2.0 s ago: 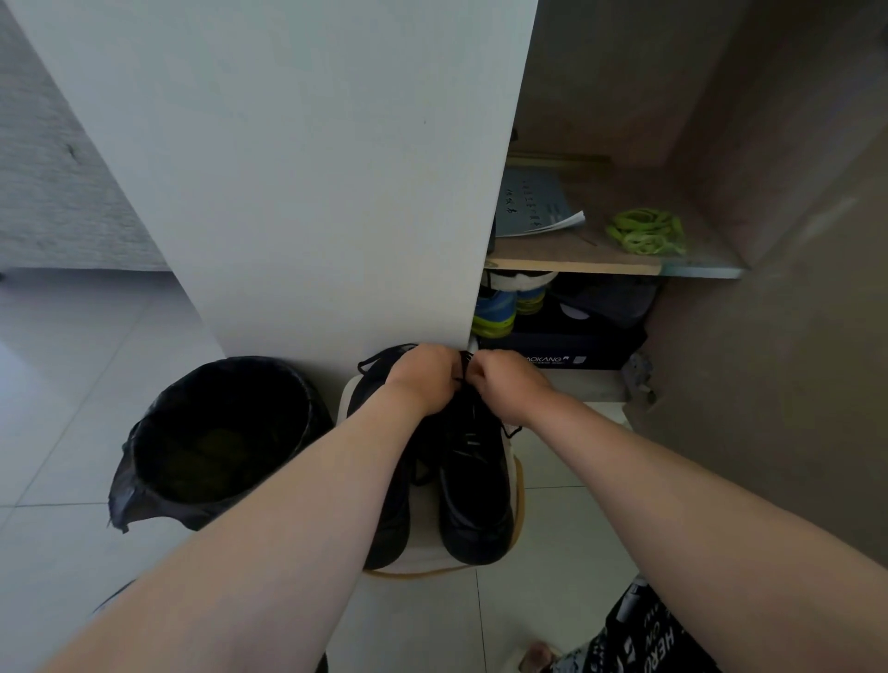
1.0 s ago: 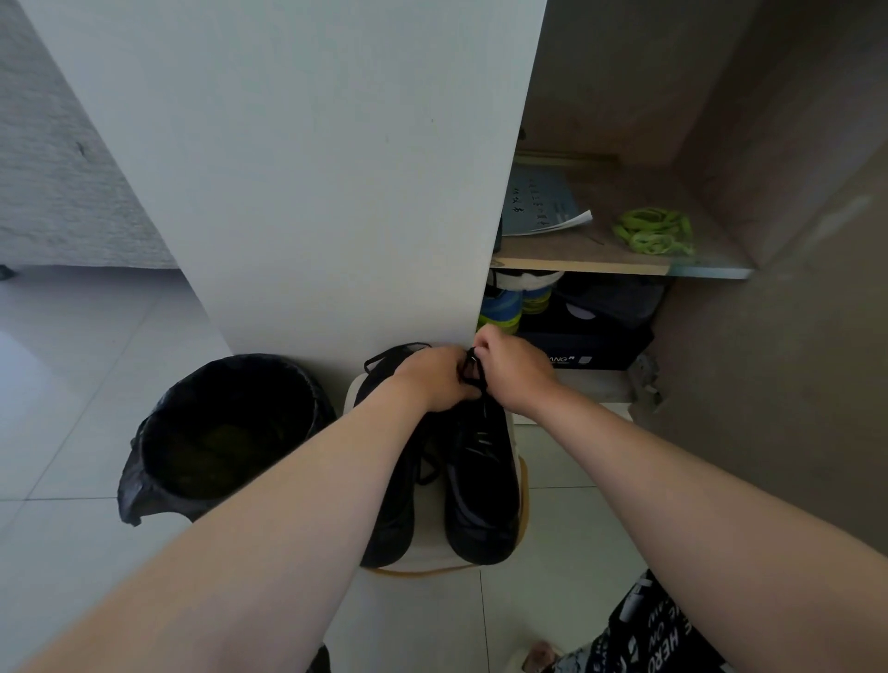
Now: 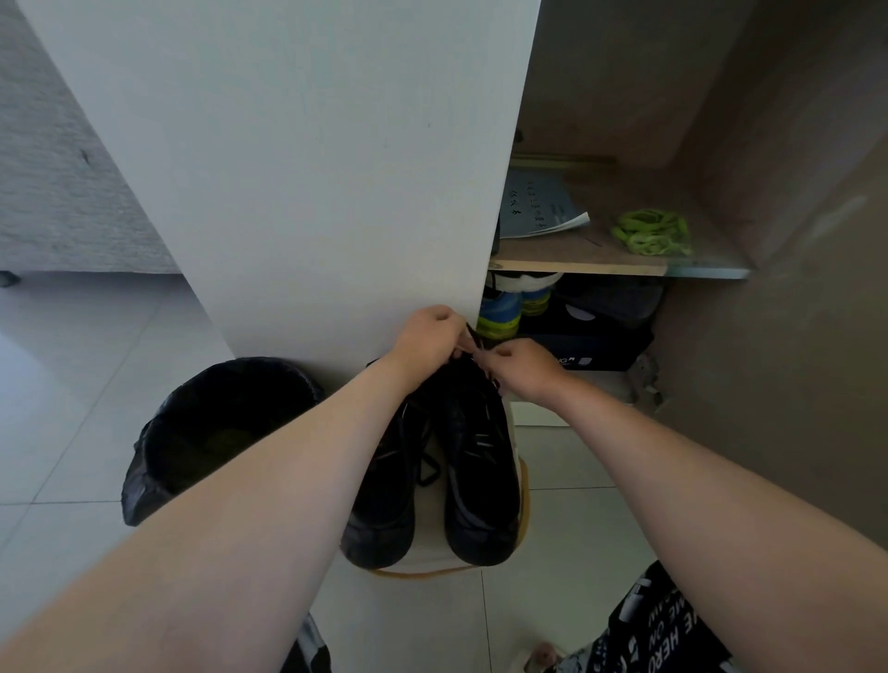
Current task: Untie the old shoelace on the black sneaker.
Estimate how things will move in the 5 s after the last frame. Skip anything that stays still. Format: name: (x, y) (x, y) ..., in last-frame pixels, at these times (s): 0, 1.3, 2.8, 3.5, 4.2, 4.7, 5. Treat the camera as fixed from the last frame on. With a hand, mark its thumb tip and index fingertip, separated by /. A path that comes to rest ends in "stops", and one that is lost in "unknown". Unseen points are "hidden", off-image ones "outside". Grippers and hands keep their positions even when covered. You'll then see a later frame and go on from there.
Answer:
black shoelace: (469, 352) (467, 351) (473, 376) (475, 374) (480, 377) (484, 368) (483, 343)
left hand: (456, 327)/(466, 336) (440, 307)/(443, 329) (465, 356)/(457, 349) (456, 351)/(462, 348) (471, 366)/(469, 372) (467, 405)/(473, 365) (467, 361)/(461, 327)
right hand: (472, 356)/(484, 379) (468, 389)/(477, 385) (461, 396)/(469, 381) (483, 387)/(493, 398) (484, 389)/(482, 386) (497, 355)/(499, 358) (492, 329)/(489, 335)

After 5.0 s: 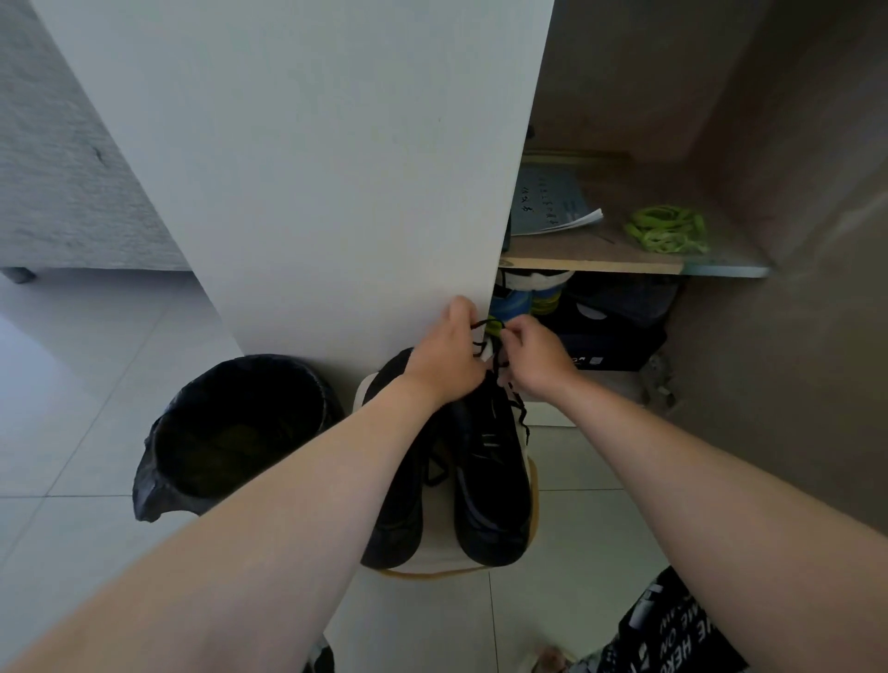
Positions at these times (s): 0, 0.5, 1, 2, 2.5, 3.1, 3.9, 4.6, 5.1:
black shoelace: (493, 341) (482, 350) (499, 357) (488, 346) (475, 326) (488, 351) (492, 336) (481, 343) (483, 340)
left hand: (476, 359)/(471, 326) (456, 316)/(464, 323) (487, 386)/(494, 384) (480, 342)/(476, 336) (435, 289)/(448, 295) (485, 349)/(476, 351) (466, 310)/(469, 320) (457, 297)/(469, 317) (448, 344)/(461, 325)
right hand: (502, 327)/(499, 333) (483, 385)/(477, 381) (504, 357)/(510, 371) (487, 342)/(485, 347) (491, 362)/(503, 379) (487, 353)/(493, 363) (492, 352)/(498, 359) (484, 391)/(493, 396) (494, 381)/(503, 395)

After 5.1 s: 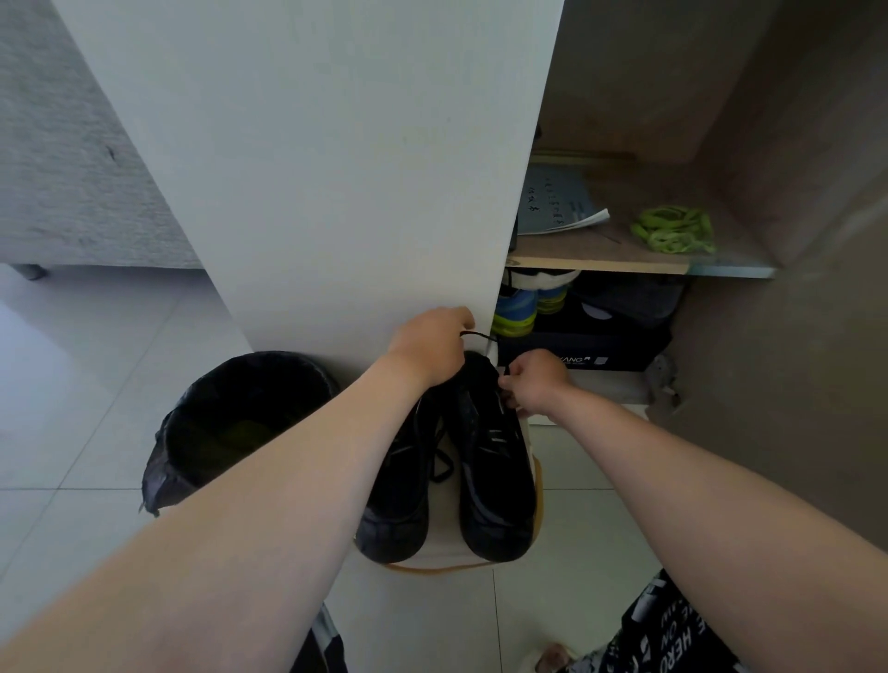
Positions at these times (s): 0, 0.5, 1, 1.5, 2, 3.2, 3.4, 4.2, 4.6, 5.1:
black shoelace: (488, 339) (499, 380) (504, 376) (501, 372) (495, 371) (439, 363) (449, 360) (475, 367) (468, 357) (461, 351)
left hand: (454, 342)/(467, 323) (501, 401)/(506, 390) (493, 388)/(485, 379) (491, 386)/(473, 375) (488, 374)/(463, 370) (366, 344)/(368, 316) (428, 350)/(444, 348) (468, 383)/(464, 374) (457, 372)/(454, 380) (424, 353)/(431, 353)
right hand: (499, 379)/(508, 393) (496, 389)/(507, 399) (503, 395)/(510, 405) (503, 396)/(508, 403) (501, 377)/(501, 391) (456, 397)/(457, 380) (463, 371)/(468, 383) (479, 362)/(481, 373) (489, 358)/(476, 352) (485, 343)/(478, 361)

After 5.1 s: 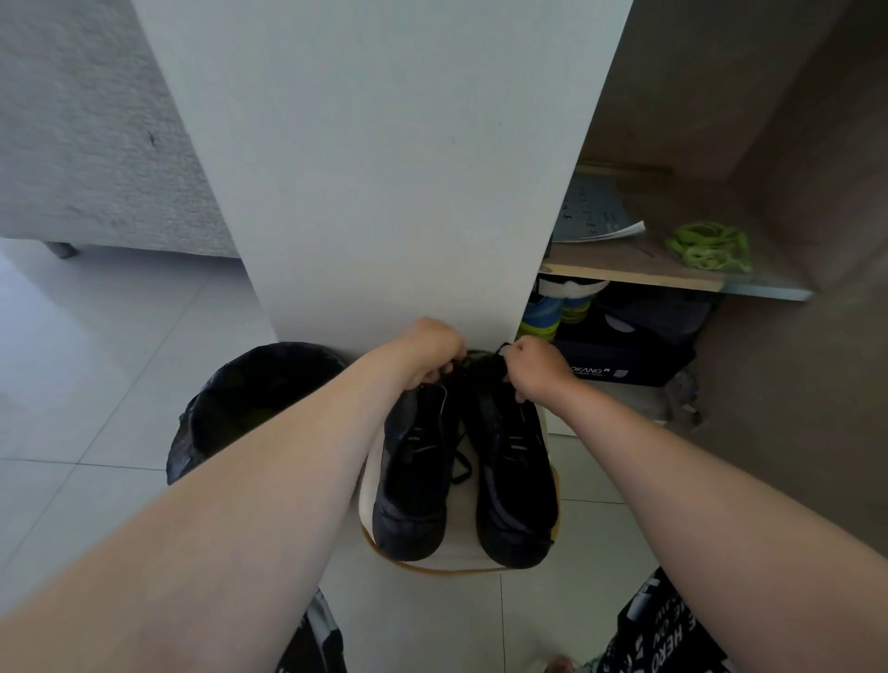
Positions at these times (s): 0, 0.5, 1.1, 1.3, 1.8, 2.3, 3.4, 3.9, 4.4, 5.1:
black shoelace: (488, 354) (486, 348) (451, 345) (461, 344) (485, 371) (467, 363) (488, 384) (441, 329) (476, 379) (449, 330)
left hand: (451, 353)/(459, 354) (491, 374)/(494, 374) (374, 341)/(357, 322) (403, 338)/(409, 304) (459, 388)/(461, 392) (432, 369)/(407, 376) (485, 379)/(471, 381) (405, 286)/(410, 301) (470, 372)/(467, 374) (393, 241)/(408, 264)
right hand: (512, 348)/(505, 365) (497, 343)/(480, 335) (529, 375)/(540, 366) (523, 372)/(505, 349) (504, 404)/(508, 394) (520, 394)/(552, 391) (476, 407)/(479, 384) (474, 398)/(477, 384) stops

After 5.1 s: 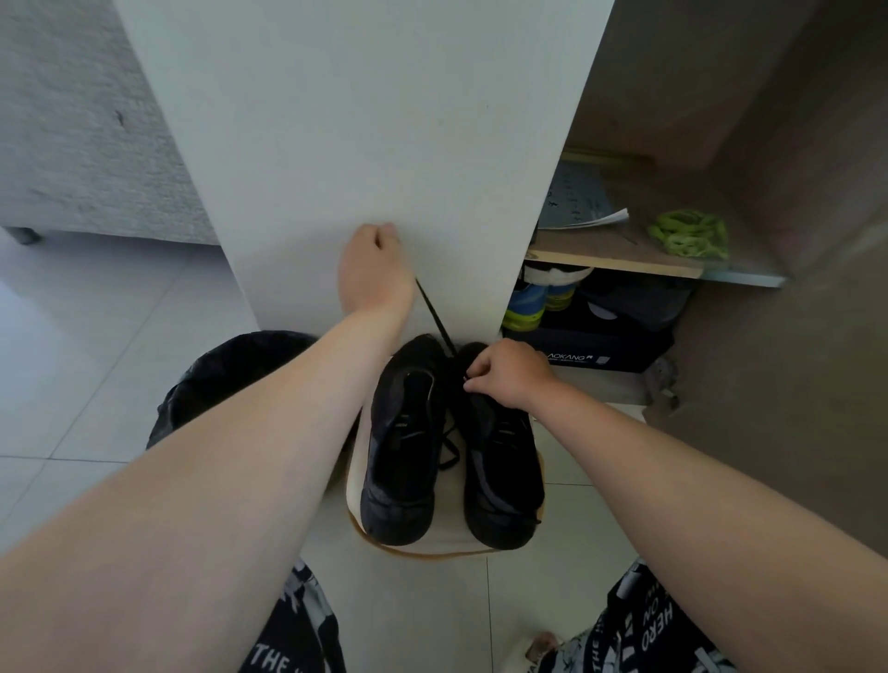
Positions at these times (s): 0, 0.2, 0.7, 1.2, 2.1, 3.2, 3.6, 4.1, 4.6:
black shoelace: (436, 316) (431, 299) (462, 369) (436, 307) (450, 355) (461, 374) (461, 379) (463, 376) (468, 374)
left hand: (379, 226)/(394, 250) (382, 265)/(389, 281) (455, 371)/(448, 374) (396, 256)/(408, 274) (432, 333)/(426, 346) (445, 354)/(442, 360) (449, 378)/(442, 384) (450, 356)/(446, 361) (462, 372)/(456, 379)

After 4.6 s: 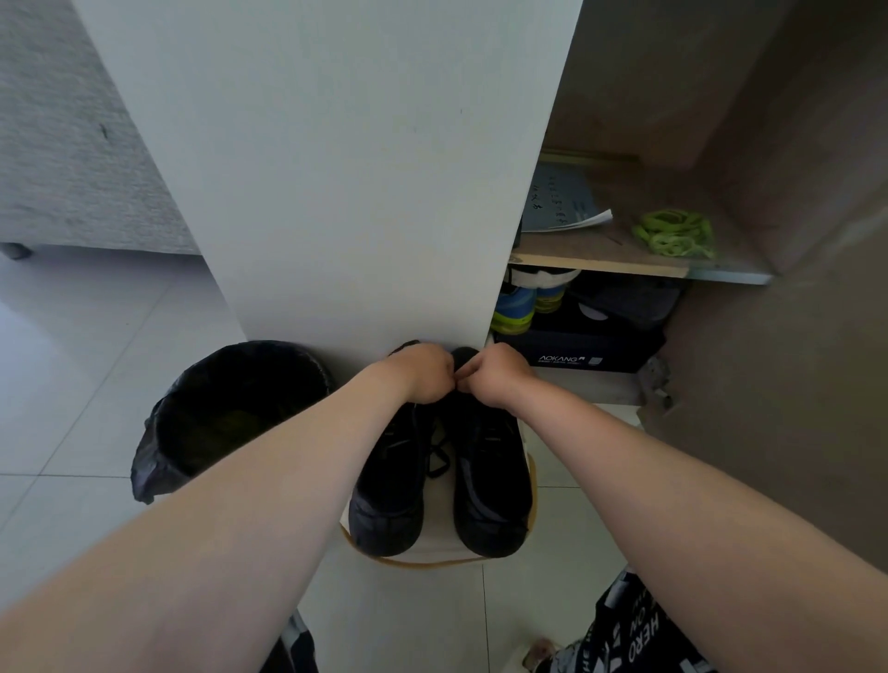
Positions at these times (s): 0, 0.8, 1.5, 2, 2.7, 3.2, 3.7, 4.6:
black shoelace: (455, 380) (409, 287) (439, 313) (395, 243) (424, 270) (403, 269) (387, 262) (295, 281)
left hand: (449, 379)/(444, 386) (422, 269)/(415, 279) (446, 294)/(458, 314) (385, 190)/(404, 209) (439, 252)/(435, 270) (420, 290)/(400, 270) (401, 263)/(394, 276) (304, 282)/(303, 296)
right hand: (458, 384)/(449, 381) (439, 386)/(420, 355) (451, 296)/(440, 288) (394, 341)/(401, 364) (430, 345)/(417, 308) (446, 287)/(439, 299) (389, 373)/(378, 331) (348, 275)/(324, 265)

